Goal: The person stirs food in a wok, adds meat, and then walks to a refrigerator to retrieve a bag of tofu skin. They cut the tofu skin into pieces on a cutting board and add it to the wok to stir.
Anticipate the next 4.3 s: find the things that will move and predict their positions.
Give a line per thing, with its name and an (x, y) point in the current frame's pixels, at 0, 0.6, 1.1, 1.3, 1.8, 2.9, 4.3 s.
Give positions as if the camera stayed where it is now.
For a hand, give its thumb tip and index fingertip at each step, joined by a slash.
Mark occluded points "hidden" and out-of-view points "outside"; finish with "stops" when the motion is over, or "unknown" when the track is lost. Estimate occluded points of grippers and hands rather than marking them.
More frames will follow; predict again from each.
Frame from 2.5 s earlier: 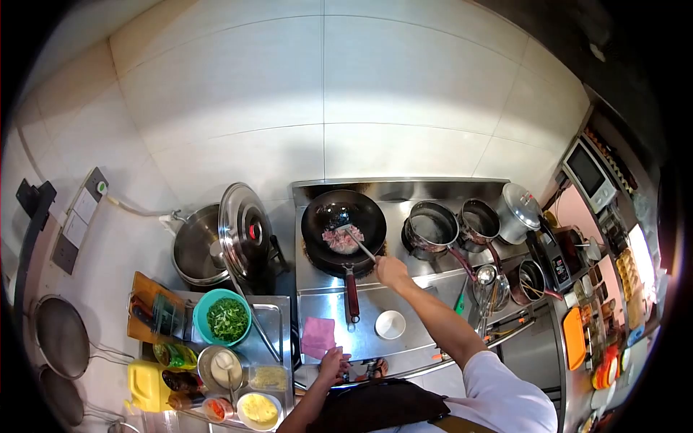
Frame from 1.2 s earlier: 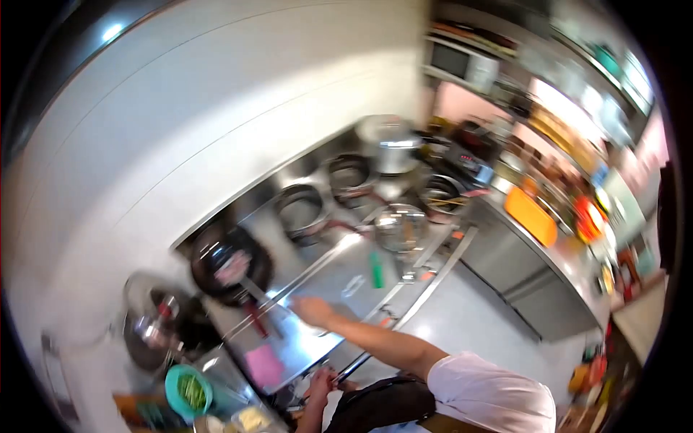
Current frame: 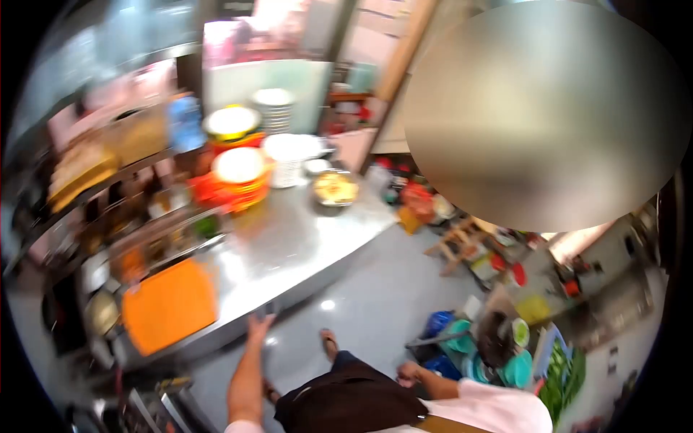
steel refrigerator door: (211, 344) (222, 368) (225, 412) (242, 411) (242, 411) (242, 411) hidden
clear plastic bag: hidden hidden hidden hidden hidden (337, 417) (533, 296)
left hand: (272, 316)/(253, 314) (282, 366)/(280, 375) (275, 426)/outside (243, 368)/(237, 368) (228, 312)/(224, 311) (342, 411)/(334, 420) (528, 297)/(538, 292)
right hand: (400, 381)/(400, 379) (334, 283)/(327, 283) (245, 302)/(237, 299) (239, 306)/(231, 303) (243, 299)/(236, 292) (244, 363)/(231, 365) (541, 298)/(540, 297)

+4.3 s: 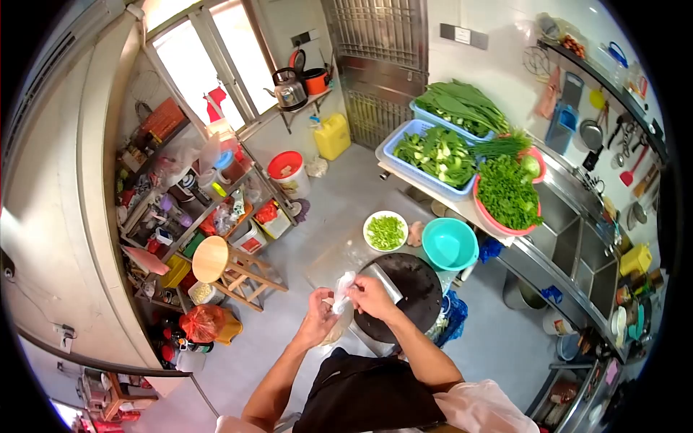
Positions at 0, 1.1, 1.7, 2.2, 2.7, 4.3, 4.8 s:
clear plastic bag: (338, 312) (336, 274) (348, 254) (347, 261) (338, 263) hidden (335, 257)
left hand: (338, 317)/(329, 291) (319, 252)/(318, 250) (314, 259)/(316, 255) (303, 279)/(307, 275) (304, 287)/(309, 277) unknown
right hand: (344, 293)/(342, 291) (329, 259)/(332, 256) (364, 237)/(363, 232) (352, 252)/(357, 249) (448, 169)/(450, 167) unknown

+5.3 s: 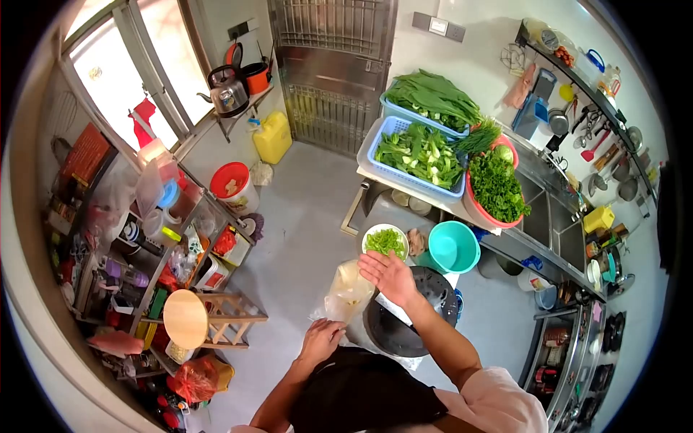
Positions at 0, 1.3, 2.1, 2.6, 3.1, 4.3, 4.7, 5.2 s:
cleaver with black handle: (394, 310) (394, 310) (394, 310) (394, 310) (394, 310) (436, 313) stops
tofu skin strip: hidden (352, 293) (374, 277) (458, 282) (421, 309) (416, 295) stops
left hand: (342, 333)/(342, 326) (330, 317)/(330, 289) (329, 312)/(323, 287) (437, 291)/(433, 258) (426, 312)/(424, 309) (401, 316)/(395, 300) (328, 311)/(311, 300) (328, 326)/(312, 306)
right hand: (392, 252)/(369, 255) (351, 276)/(357, 272) (412, 263)/(405, 258) (476, 269)/(474, 266) (438, 292)/(436, 290) (422, 339)/(430, 338) (362, 300)/(360, 298) (358, 290)/(357, 285)

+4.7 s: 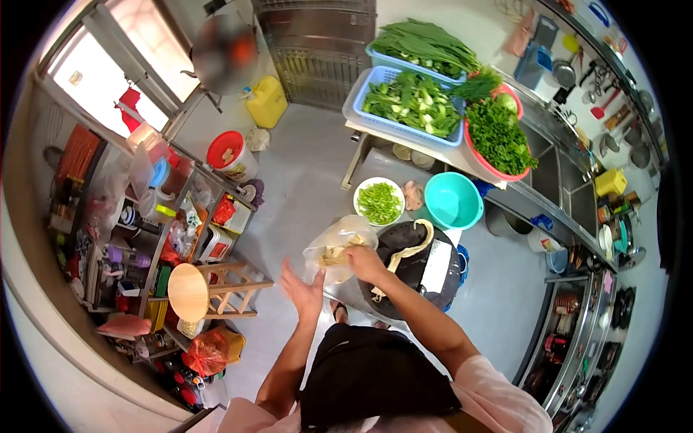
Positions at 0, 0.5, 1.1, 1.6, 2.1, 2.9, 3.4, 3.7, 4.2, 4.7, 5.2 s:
long tofu skin strip: hidden (331, 250) (369, 206) (482, 212) (464, 210) (482, 235) (421, 270) (416, 271) (411, 267) (421, 258) (418, 259)
left hand: (312, 273)/(293, 262) (312, 289)/(295, 268) (311, 272)/(295, 249) (331, 268)/(323, 243) (386, 251)/(384, 238) (446, 217)/(442, 217) (388, 279)/(387, 278) (389, 294)/(385, 295) (386, 288)/(384, 284) (387, 295)/(386, 287) (384, 304)/(382, 299)
right hand: (351, 259)/(349, 258) (345, 249)/(344, 243) (406, 183)/(405, 181) (514, 160)/(510, 160) (524, 184)/(520, 183) (503, 210)/(502, 207) (406, 296)/(408, 290) (389, 309)/(389, 298) (420, 267)/(420, 263) (448, 235)/(446, 238) (448, 237)/(449, 239)

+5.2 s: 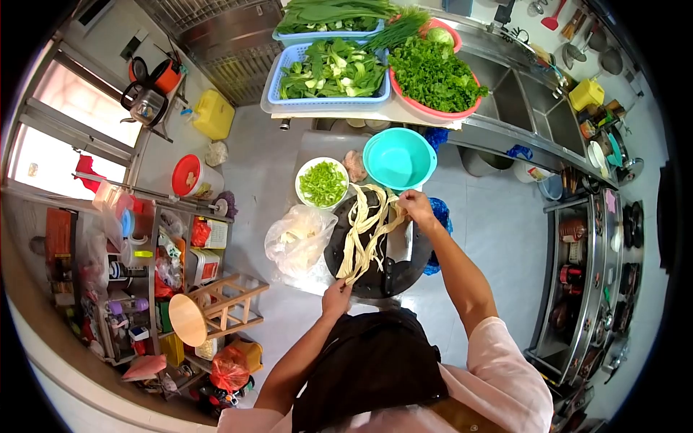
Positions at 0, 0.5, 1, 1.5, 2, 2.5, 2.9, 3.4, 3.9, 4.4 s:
clear plastic bag: (299, 240) (299, 240) (299, 240) (290, 253) (284, 251) (284, 254) (291, 247) (290, 255) (290, 255) (277, 255)
long tofu skin strip: (370, 234) (371, 232) (351, 238) (327, 240) stops
folded tofu skin strip: hidden hidden hidden (291, 256) (300, 257) (293, 261) (231, 248) (320, 229) (348, 227) (292, 269)
left hand: (350, 287)/(349, 282) (353, 281)/(343, 267) (322, 269)/(306, 257) (272, 307)/(276, 302) (258, 300)/(261, 294) (256, 299)/(259, 293) (259, 300)/(262, 290) (358, 250)/(342, 221) (356, 267)/(349, 256) (271, 294)/(266, 279)
right hand: (400, 201)/(402, 202) (405, 208)/(411, 208) (365, 215)/(364, 208) (303, 231)/(304, 227) (305, 234)/(302, 226) (304, 242)/(306, 239) (275, 219)/(279, 215) (346, 194)/(344, 199) (371, 215)/(377, 203) (305, 251)/(307, 249)

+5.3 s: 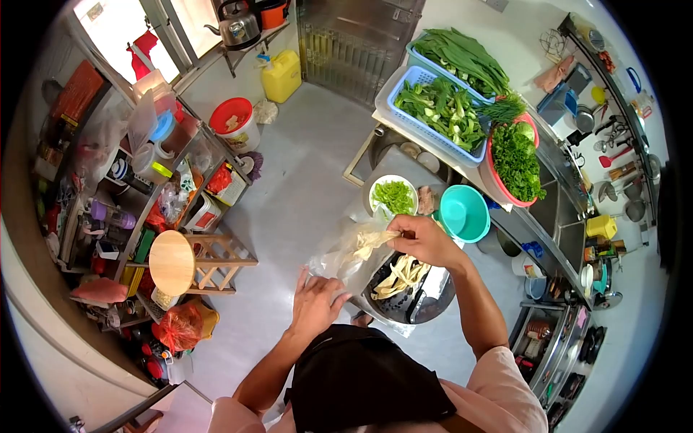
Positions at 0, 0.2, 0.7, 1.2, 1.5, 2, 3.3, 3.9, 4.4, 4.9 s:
clear plastic bag: (349, 251) (360, 259) stops
cleaver with black handle: (431, 286) (431, 286) (431, 286) (431, 286) (431, 286) (431, 286) (441, 280) (454, 289) (467, 291) (457, 283)
long tofu skin strip: (401, 277) (401, 277) (401, 277) (401, 277) (401, 277) (401, 277) (414, 255) (414, 255) (418, 256) (406, 265)
folded tofu skin strip: (406, 273) (406, 273) hidden hidden hidden hidden (434, 256) (435, 256) (431, 257) (418, 267)
wide tofu skin strip: (372, 240) (382, 238) (420, 232) (467, 229) (451, 263) (417, 255) (422, 251) (421, 250) (421, 253) (408, 263)
left hand: (340, 294)/(340, 289) (358, 259)/(354, 247) (412, 237)/(415, 224) (480, 259)/(480, 229) (447, 297)/(435, 266) (393, 297)/(393, 293) (416, 286)/(399, 257) (421, 285)/(407, 273) (406, 287)/(401, 282) (388, 292)/(383, 285)
right hand: (391, 245)/(392, 238) (402, 243)/(403, 237) (449, 271)/(450, 261) (476, 264)/(479, 255) (488, 273)/(487, 268) (440, 244)/(437, 236) (425, 306)/(433, 307) (451, 317)/(451, 315) (456, 318)/(455, 319) (458, 310)/(458, 313)

